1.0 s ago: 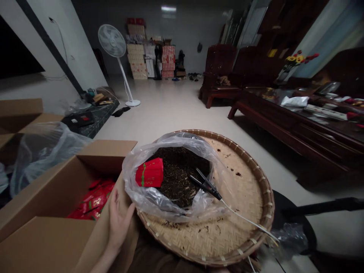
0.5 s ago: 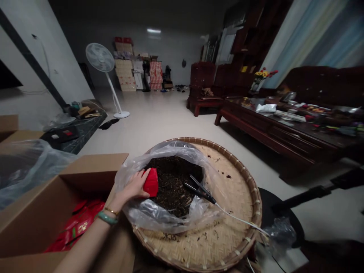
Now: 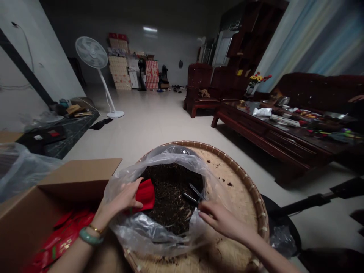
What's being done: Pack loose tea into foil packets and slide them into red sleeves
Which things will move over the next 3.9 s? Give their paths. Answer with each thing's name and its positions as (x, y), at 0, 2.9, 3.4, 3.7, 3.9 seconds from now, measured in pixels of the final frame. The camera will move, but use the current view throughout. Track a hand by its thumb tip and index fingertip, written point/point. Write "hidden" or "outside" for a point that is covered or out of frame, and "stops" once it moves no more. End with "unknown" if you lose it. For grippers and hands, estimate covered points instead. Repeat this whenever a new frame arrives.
stack of red packets: (144, 195) (155, 134) (162, 148) (171, 158) (172, 189)
black corded heat sealer: (196, 197) (205, 180) (207, 180) (199, 194) hidden
clear plastic bag of loose tea: (165, 199) (176, 195) (177, 194) stops
left hand: (141, 203)/(144, 182) (161, 132)/(159, 130) (161, 151)/(161, 146) (168, 161)/(172, 156) (172, 188)/(172, 185)
right hand: (203, 222)/(199, 219) (204, 186)/(203, 173) (217, 189)/(212, 181) (211, 201)/(208, 195) unknown

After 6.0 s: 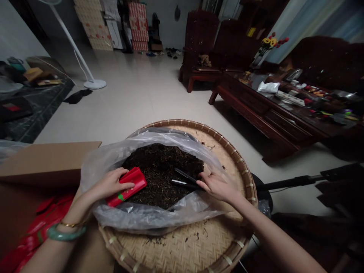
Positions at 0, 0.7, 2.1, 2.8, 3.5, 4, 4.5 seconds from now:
stack of red packets: (127, 187) (132, 183) (127, 161) (128, 165) stops
red foil-lined packet: hidden hidden hidden hidden (150, 184) (161, 195) (164, 191)
left hand: (135, 183)/(132, 176) (135, 187)/(134, 169) (125, 163)/(127, 158) (139, 179)/(135, 176) (146, 185)/(143, 182) (162, 193)/(157, 193) (161, 193)/(161, 194)
right hand: (198, 182)/(200, 181) (195, 181)/(194, 174) (171, 189)/(167, 187) (169, 192)/(166, 191) (166, 191)/(167, 169) (169, 186)/(164, 179) (169, 186)/(170, 185)

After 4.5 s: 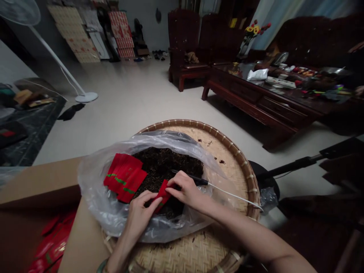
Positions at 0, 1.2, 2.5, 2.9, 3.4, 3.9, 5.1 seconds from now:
red foil-lined packet: (163, 195) (159, 197) (154, 193) (153, 193) (151, 192) (152, 192) (159, 200)
handful of dark tea leaves: hidden hidden hidden (161, 161) (163, 169) (168, 173) (168, 179)
left hand: (160, 198)/(161, 198) (147, 191)/(156, 185) (153, 200)/(149, 187) (153, 198)/(147, 186) (153, 197)/(146, 186) (154, 197)/(148, 186) (165, 187)/(163, 189)
right hand: (167, 189)/(168, 188) (169, 186)/(157, 196) (158, 163)/(156, 164) (161, 162)/(156, 163) (167, 157)/(159, 159) (172, 161)/(164, 161) (169, 170)/(165, 169)

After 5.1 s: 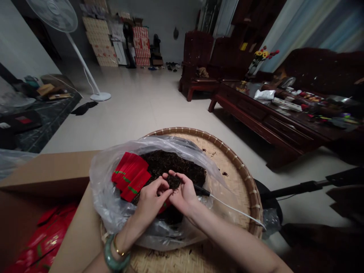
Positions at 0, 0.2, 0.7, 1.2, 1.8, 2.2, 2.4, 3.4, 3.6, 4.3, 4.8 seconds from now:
red foil-lined packet: (163, 201) (161, 199) (181, 198) (170, 200) (170, 195) (169, 194) (169, 194) (168, 197) stops
handful of dark tea leaves: (174, 182) (177, 185) (202, 189) (195, 191) (188, 191) (183, 191) (181, 191) (172, 196) (172, 196) hidden hidden
left hand: (170, 189)/(169, 190) (172, 194)/(165, 195) (184, 208)/(190, 194) (160, 206)/(165, 200) (163, 204)/(165, 204) (163, 203)/(164, 204) (163, 204)/(164, 204) (173, 203)/(173, 189) (173, 202)/(173, 188) (167, 204)/(171, 190) (164, 209)/(167, 201)
right hand: (176, 174)/(172, 172) (179, 176)/(175, 175) (202, 181)/(198, 181) (193, 182)/(189, 185) (187, 178)/(180, 183) (182, 181)/(178, 182) (180, 182)/(176, 183) (178, 200)/(168, 187) (175, 198)/(170, 182) (166, 209)/(167, 201) (175, 197)/(179, 200)

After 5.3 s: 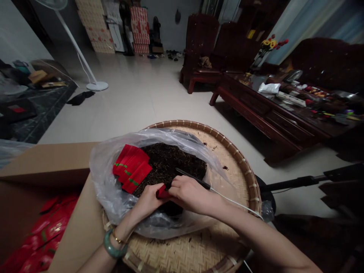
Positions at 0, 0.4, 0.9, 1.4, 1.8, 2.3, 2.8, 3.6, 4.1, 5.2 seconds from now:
red foil-lined packet: (163, 193) (164, 193) (166, 194) (167, 186) (165, 191) (164, 192) (165, 194) (168, 201) (167, 208) (163, 200)
black corded heat sealer: (193, 179) (193, 179) (193, 179) (193, 179) (193, 179) (193, 179) (193, 179) (193, 179) (193, 179) (176, 182)
left hand: (168, 198)/(163, 199) (169, 200)/(167, 198) (171, 196)/(171, 191) (169, 186)/(166, 179) (165, 180)/(164, 178) (162, 179)/(162, 179) (165, 180)/(164, 181) (175, 195)/(173, 188) (177, 203)/(177, 198) (172, 193)/(171, 189)
right hand: (170, 198)/(171, 198) (172, 196)/(174, 200) (171, 183)/(167, 183) (167, 183)/(169, 178) (166, 181)/(172, 180) (164, 188)/(170, 182) (166, 186)/(170, 179) (166, 185)/(169, 186) (160, 189)/(169, 192) (181, 190)/(176, 182)

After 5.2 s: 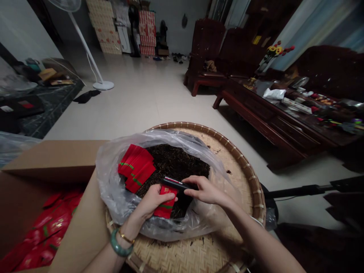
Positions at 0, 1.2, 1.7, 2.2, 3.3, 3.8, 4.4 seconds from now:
red foil-lined packet: (166, 202) (166, 199) (167, 197) (169, 200) (175, 178) outside hidden
black corded heat sealer: (180, 184) (181, 182) (184, 178) (188, 186) stops
left hand: (176, 195)/(175, 191) (177, 196)/(174, 193) (177, 196)/(174, 193) (178, 201)/(176, 197) (180, 201)/(176, 194) (161, 183)/(163, 182) (140, 180)/(138, 170)
right hand: (185, 192)/(180, 184) (184, 190)/(181, 184) (187, 184)/(184, 179) (171, 184)/(171, 181) (176, 170)/(183, 174) (154, 173)/(155, 165) (148, 177)/(148, 171)

